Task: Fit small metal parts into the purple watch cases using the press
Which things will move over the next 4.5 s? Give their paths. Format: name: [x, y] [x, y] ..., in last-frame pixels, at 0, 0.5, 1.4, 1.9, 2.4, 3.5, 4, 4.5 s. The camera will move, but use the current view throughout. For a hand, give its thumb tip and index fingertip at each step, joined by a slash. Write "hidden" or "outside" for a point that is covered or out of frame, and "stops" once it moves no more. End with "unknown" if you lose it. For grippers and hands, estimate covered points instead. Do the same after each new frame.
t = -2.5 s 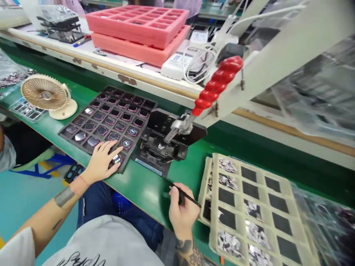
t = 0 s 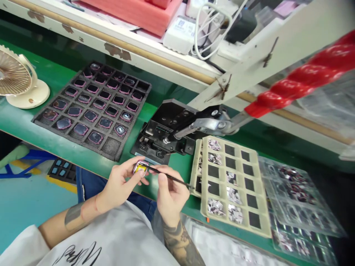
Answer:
purple watch case: [141, 168] [146, 166] [137, 167] [136, 167] [145, 171] [159, 196] [173, 209] [148, 181]
black tweezers: [168, 176] [178, 178] [174, 173] stops
left hand: [145, 171]/[146, 158] [145, 165]/[146, 155] [137, 168]/[136, 162] [137, 168]/[135, 162] [146, 173]/[144, 170] [153, 192]/[150, 181] [170, 213]/[167, 201] [152, 181]/[148, 171]
right hand: [160, 173]/[157, 169] [170, 175]/[166, 170] [230, 188]/[223, 179] [225, 169]/[230, 169] [219, 183]/[216, 180] [154, 206]/[157, 193] outside [225, 252]/[247, 248]

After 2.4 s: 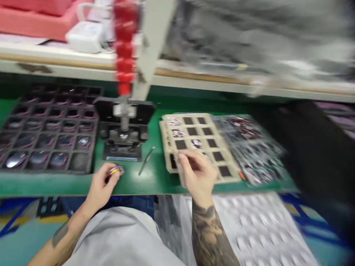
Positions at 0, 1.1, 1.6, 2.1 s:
purple watch case: [115, 171] [132, 187] [147, 190] [120, 177]
left hand: [118, 173]/[118, 171] [132, 187]/[129, 179] [152, 199]/[148, 189] [124, 177]/[122, 169]
right hand: [177, 153]/[175, 152] [130, 200]/[132, 186] [243, 236]/[247, 237] [202, 209]/[214, 197]

